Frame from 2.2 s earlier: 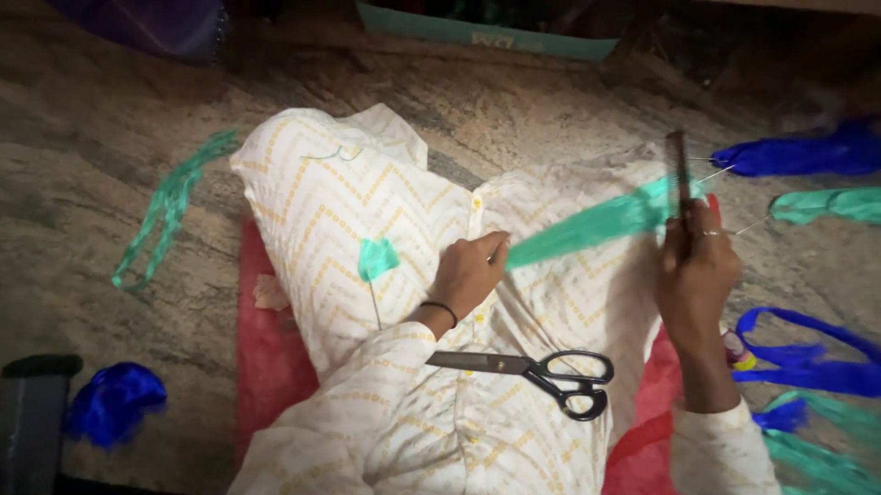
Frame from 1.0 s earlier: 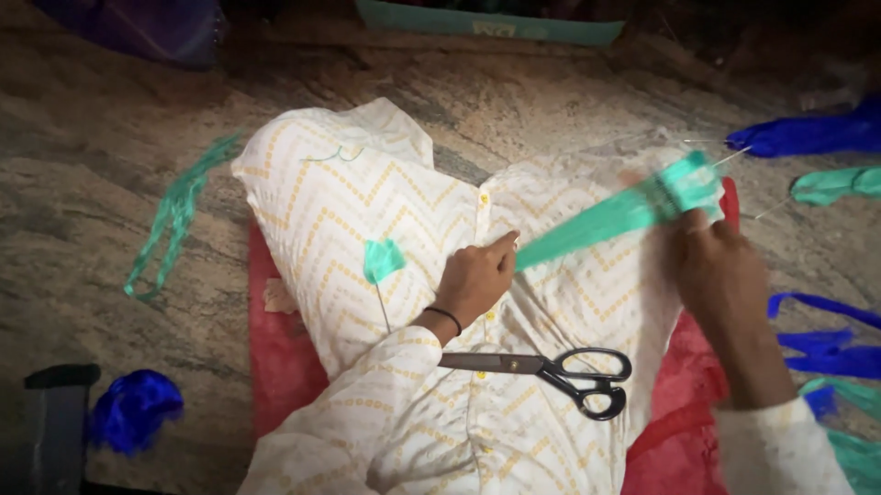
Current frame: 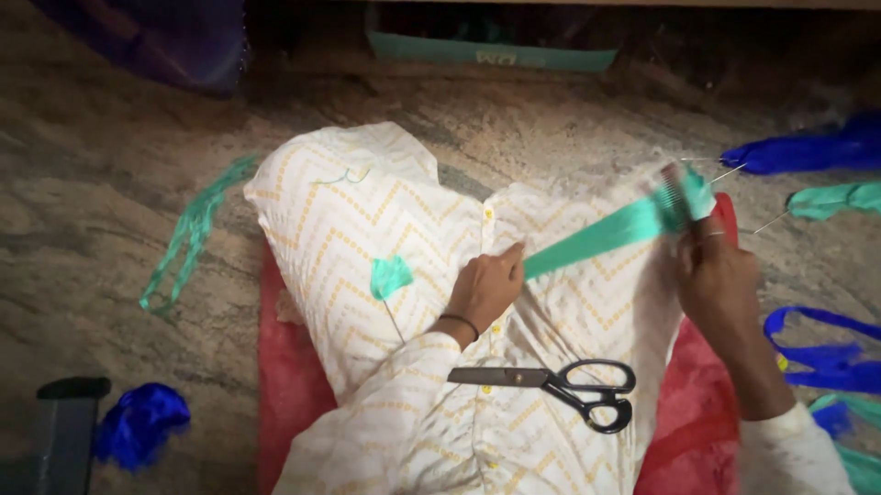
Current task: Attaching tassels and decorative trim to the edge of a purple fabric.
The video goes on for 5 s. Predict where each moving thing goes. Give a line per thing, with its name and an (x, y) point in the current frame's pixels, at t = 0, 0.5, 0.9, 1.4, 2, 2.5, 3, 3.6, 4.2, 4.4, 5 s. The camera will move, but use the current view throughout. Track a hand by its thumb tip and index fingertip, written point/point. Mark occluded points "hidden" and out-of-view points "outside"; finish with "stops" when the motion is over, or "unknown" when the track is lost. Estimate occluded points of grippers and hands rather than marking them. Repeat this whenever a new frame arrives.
brown comb: (679, 203) (595, 237) (602, 253) (685, 200) (723, 181) (735, 196) (715, 191) (725, 184) (670, 202) (651, 208) (666, 201)
left hand: (517, 265)/(521, 248) (517, 269)/(520, 243) (517, 272)/(521, 245) (514, 272)/(519, 243) (504, 281)/(516, 243) (502, 286)/(520, 250) stops
right hand: (677, 237)/(685, 221) (632, 269)/(636, 253) (628, 284)/(618, 258) (685, 236)/(686, 234) (712, 216)/(713, 218) (723, 228)/(736, 222) (721, 232)/(728, 236) (714, 223)/(720, 234) (692, 237)/(689, 235) (669, 239)/(665, 230) (694, 237)/(691, 237)

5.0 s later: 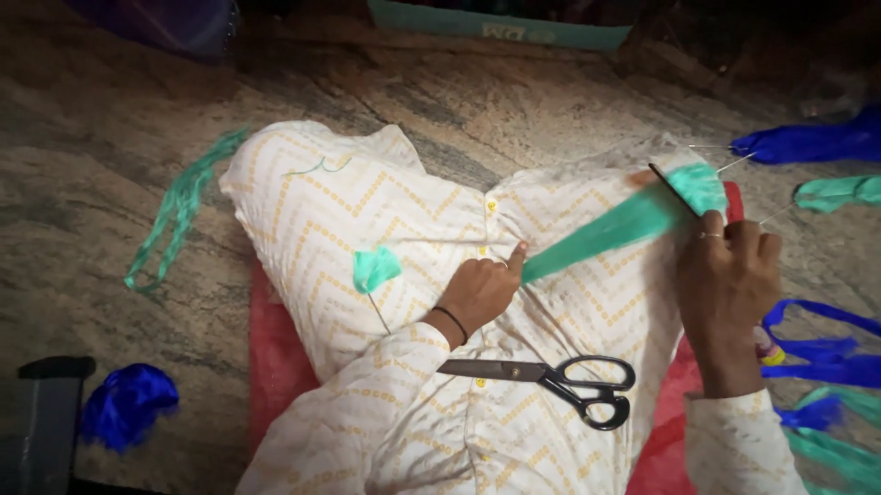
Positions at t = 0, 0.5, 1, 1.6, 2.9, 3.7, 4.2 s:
brown comb: (681, 198) (676, 207) (670, 215) (681, 205) (734, 180) (735, 182) (730, 191)
right hand: (709, 237)/(707, 237) (683, 240)/(678, 245) (693, 242)/(696, 241) (709, 228)/(713, 219) (718, 212)/(725, 212) (721, 212)/(728, 219) (727, 218)/(736, 219)

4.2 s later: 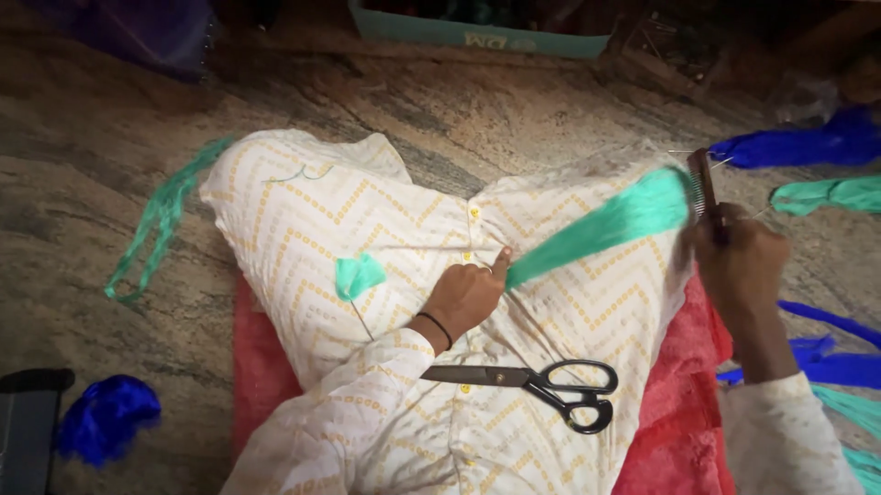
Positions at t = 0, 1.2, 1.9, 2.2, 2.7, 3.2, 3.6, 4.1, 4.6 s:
brown comb: (706, 193) (630, 224) (700, 191) (708, 191) (705, 192) (674, 187) (641, 203) (710, 188) (698, 193)
right hand: (705, 219)/(713, 220) (668, 251)/(658, 226) (727, 226)/(726, 223) (728, 232)/(725, 223) (722, 230)/(720, 228) (703, 211)/(699, 199) (686, 227)/(677, 207) (704, 223)/(714, 218) (724, 229)/(730, 211)

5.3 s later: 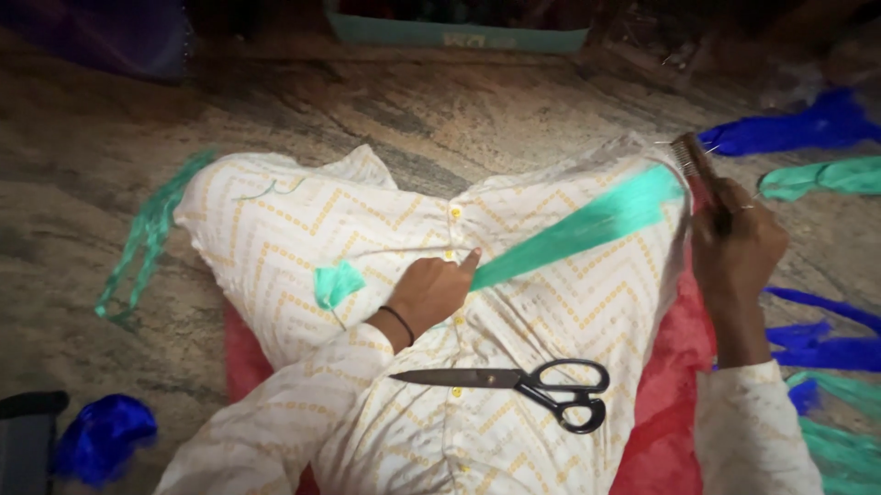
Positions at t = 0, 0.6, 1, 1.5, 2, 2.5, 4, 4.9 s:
brown comb: (702, 173) (697, 166) (669, 169) (678, 172) (695, 157) (643, 200) (569, 240) (652, 204)
right hand: (708, 209)/(713, 185) (706, 205)/(705, 184) (684, 199)/(692, 173) (699, 204)/(701, 185) (687, 193)/(696, 168) (670, 228)/(677, 227) (592, 281)/(583, 258) (663, 245)/(664, 219)

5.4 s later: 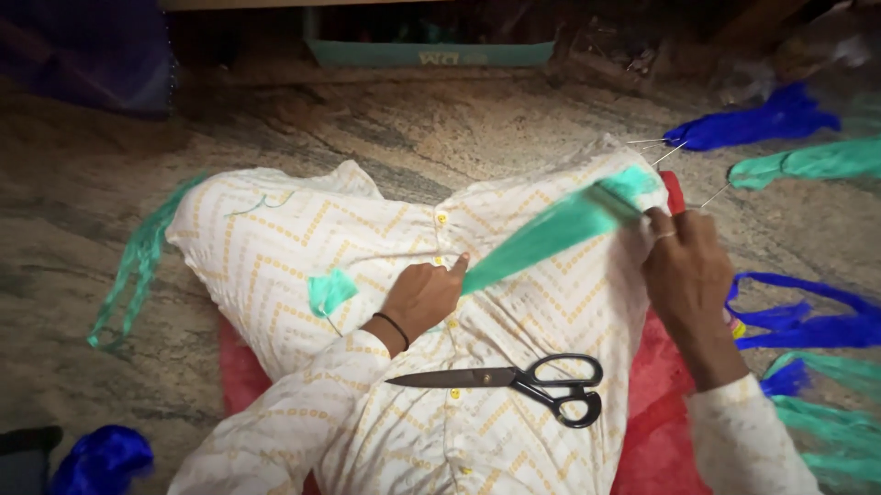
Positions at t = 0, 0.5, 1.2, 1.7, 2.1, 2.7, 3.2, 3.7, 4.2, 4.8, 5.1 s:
brown comb: (628, 206) (657, 184) (660, 184) (662, 185) (659, 184) (557, 236) (632, 222) (658, 188) (648, 185) (661, 281) (655, 301)
long mint-green thread tassel: (557, 230) (555, 229) (547, 233) (545, 234) (546, 233) (546, 237) (544, 239) (546, 235) (543, 238) (541, 244) (524, 237)
left hand: (447, 282)/(458, 253) (447, 281)/(458, 255) (437, 285)/(449, 265) (437, 284)/(448, 265) (436, 284)/(446, 266) (438, 284)/(444, 268) (437, 284)/(445, 268) (438, 285)/(447, 265) (433, 285)/(445, 265) (433, 281)/(441, 270) (408, 251)/(430, 231)
right hand: (672, 221)/(667, 209) (684, 218)/(676, 207) (684, 220)/(681, 210) (693, 221)/(686, 212) (685, 221)/(681, 211) (586, 262)/(571, 242) (669, 231)/(660, 210) (665, 222)/(663, 208) (685, 215)/(682, 198) (661, 277)/(668, 267) (575, 343)/(568, 331)

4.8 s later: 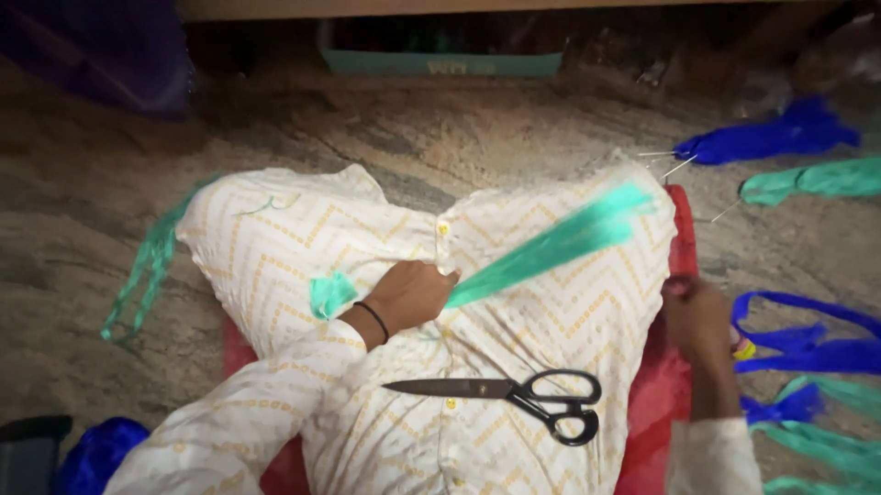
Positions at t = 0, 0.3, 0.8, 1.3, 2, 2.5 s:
brown comb: (673, 287) (666, 307) (650, 350) stops
long mint-green thread tassel: (551, 247) (533, 240) (516, 234) stops
black-handled scissors: (508, 389) (508, 389) (552, 384) (663, 316) (654, 304) (655, 287)
left hand: (441, 283)/(449, 272) (417, 252)/(439, 233) (397, 248)/(420, 222) stops
right hand: (673, 284)/(680, 274) (583, 348)/(576, 336) (589, 423)/(578, 389) (664, 387)/(679, 408) (655, 350)/(660, 370) (671, 327)/(687, 370)

